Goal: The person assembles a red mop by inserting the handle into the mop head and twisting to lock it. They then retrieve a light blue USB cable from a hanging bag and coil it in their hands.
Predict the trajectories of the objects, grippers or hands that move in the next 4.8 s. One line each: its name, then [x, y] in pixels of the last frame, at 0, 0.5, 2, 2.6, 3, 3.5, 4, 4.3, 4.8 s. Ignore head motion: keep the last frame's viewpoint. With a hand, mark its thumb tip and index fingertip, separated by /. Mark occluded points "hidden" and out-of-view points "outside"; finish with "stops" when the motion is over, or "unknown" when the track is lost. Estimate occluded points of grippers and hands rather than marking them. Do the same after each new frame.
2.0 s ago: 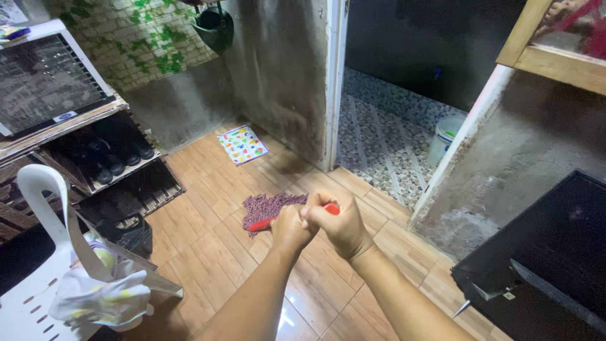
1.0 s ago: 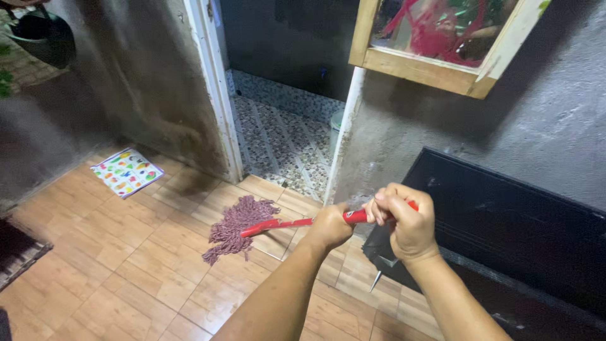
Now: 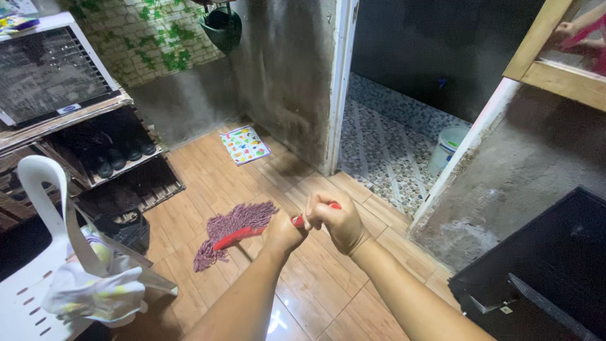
red-handled mop with purple yarn head: [244, 232] [283, 228] [320, 189] [315, 195] [306, 194] [317, 206] [318, 199] [323, 206] [323, 198]
left hand: [310, 222]/[304, 226] [358, 226]/[353, 229] [340, 227]/[332, 195] [320, 227]/[303, 196] [314, 231]/[298, 199] [320, 222]/[305, 199] [315, 212]/[302, 191] [318, 213]/[302, 187] [328, 222]/[314, 194]
right hand: [314, 213]/[317, 221] [383, 215]/[386, 230] [380, 236]/[378, 235] [334, 210]/[337, 212] [348, 217]/[341, 212] [335, 237]/[336, 237] [369, 245]/[366, 243] [342, 242]/[347, 245] [390, 243]/[383, 237]

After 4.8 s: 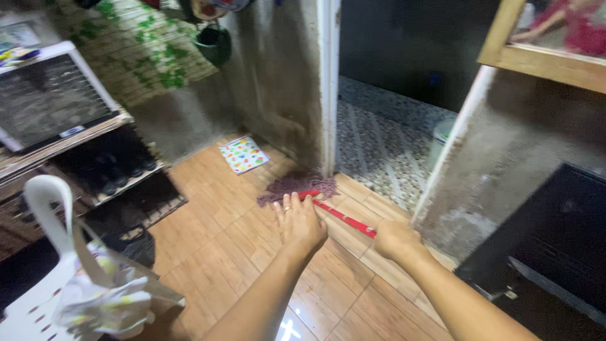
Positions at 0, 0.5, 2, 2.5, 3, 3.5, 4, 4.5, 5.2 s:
red-handled mop with purple yarn head: [315, 199] [336, 220] [316, 288] [244, 309] [218, 281] [227, 259] [229, 251] [266, 223] [294, 228]
left hand: [321, 222]/[306, 196] [343, 234]/[333, 209] [250, 298]/[255, 288] [128, 279]/[137, 295] [125, 243]/[136, 255] [170, 261]/[177, 260] [169, 234]/[181, 223] [253, 248]/[255, 238] [256, 227]/[267, 215]
right hand: [382, 239]/[376, 234] [404, 269]/[409, 270] [251, 313]/[235, 315] [164, 315]/[168, 281] [155, 272]/[158, 262] [187, 268]/[186, 253] [214, 245]/[217, 241] [259, 246]/[266, 239] [265, 238]/[275, 233]

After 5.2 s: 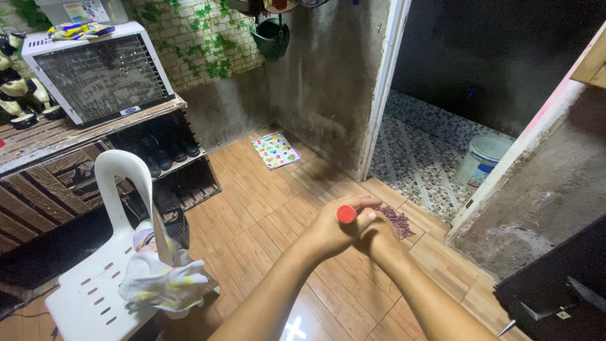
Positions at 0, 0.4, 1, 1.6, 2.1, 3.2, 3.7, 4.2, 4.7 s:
red-handled mop with purple yarn head: [392, 220] [387, 220] [360, 241] [379, 218] [364, 255] [400, 253] [404, 256] [427, 237] [394, 254]
left hand: [374, 215]/[378, 205] [360, 226]/[354, 212] [290, 218]/[299, 221] [358, 235]/[350, 235] [272, 190]/[275, 180] [312, 185]/[308, 173] [325, 192]/[329, 181] [387, 215]/[382, 212] [360, 203]/[351, 198]
right hand: [349, 227]/[355, 224] [343, 221]/[347, 221] [299, 247]/[301, 250] [352, 249]/[352, 246] [289, 244]/[305, 238] [335, 240]/[341, 245] [348, 231]/[352, 231] [376, 232]/[377, 228] [325, 234]/[330, 205]

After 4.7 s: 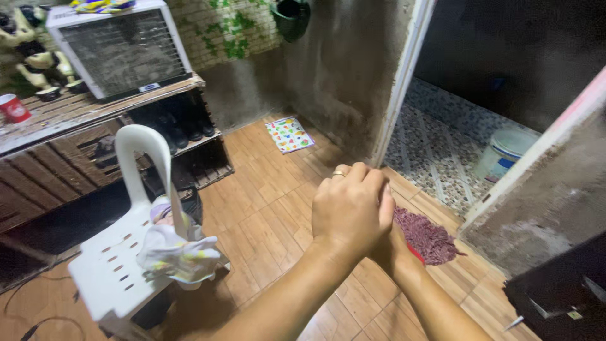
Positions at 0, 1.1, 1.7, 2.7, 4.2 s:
red-handled mop with purple yarn head: [419, 244] [442, 254] [435, 206] [437, 226] [416, 224]
left hand: [388, 190]/[379, 185] [414, 252]/[408, 245] [460, 247]/[459, 238] [461, 259]/[459, 255] [517, 256]/[507, 254]
right hand: [344, 221]/[351, 192] [370, 257]/[369, 233] [414, 239]/[411, 226] [421, 256]/[413, 246] [470, 254]/[433, 250]

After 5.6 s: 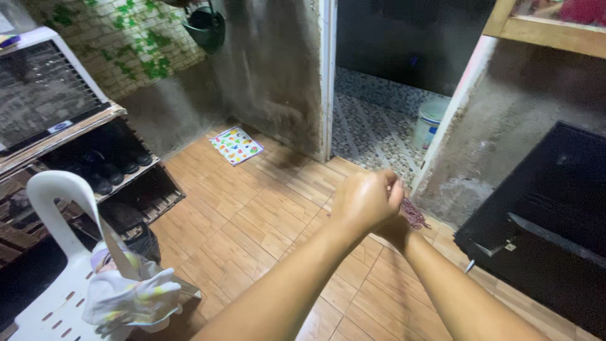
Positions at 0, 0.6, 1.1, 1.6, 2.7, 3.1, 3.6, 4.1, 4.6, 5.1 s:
red-handled mop with purple yarn head: [411, 213] [358, 193] [382, 204] [411, 200] [357, 164] [295, 170] [292, 165] [344, 142] [377, 150] [350, 162]
left hand: [400, 183]/[393, 186] [410, 208]/[404, 217] [394, 249]/[387, 222] [398, 168]/[394, 113] [331, 118]/[321, 72] [231, 116]/[221, 66] [227, 134]/[228, 91] [312, 148]/[310, 112] [354, 160]/[353, 137] [278, 188]/[273, 159]
right hand: [353, 213]/[352, 198] [361, 240]/[353, 224] [363, 229]/[359, 214] [348, 206]/[344, 187] [312, 158]/[310, 142] [223, 156]/[224, 159] [212, 163]/[213, 163] [282, 170]/[278, 145] [329, 194]/[318, 183] [270, 214]/[267, 211]

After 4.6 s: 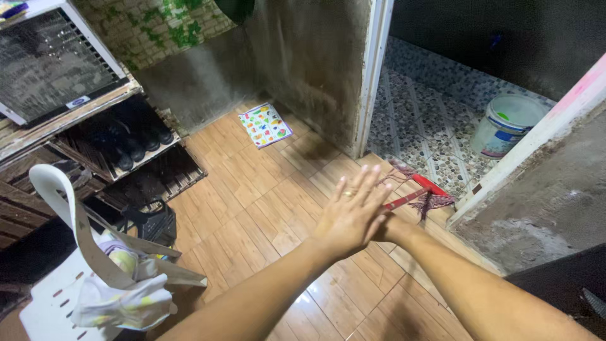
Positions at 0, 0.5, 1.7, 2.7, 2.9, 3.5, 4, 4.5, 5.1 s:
red-handled mop with purple yarn head: [421, 192] [378, 222] [282, 267] [256, 324] [306, 297] outside outside outside outside
left hand: [385, 217]/[388, 184] [270, 252]/[269, 212] [164, 290]/[156, 242] outside outside/[228, 324] outside outside outside outside
right hand: [349, 226]/[338, 208] [268, 256]/[266, 249] [188, 282]/[184, 277] outside/[169, 337] [240, 334]/[230, 310] outside outside outside outside

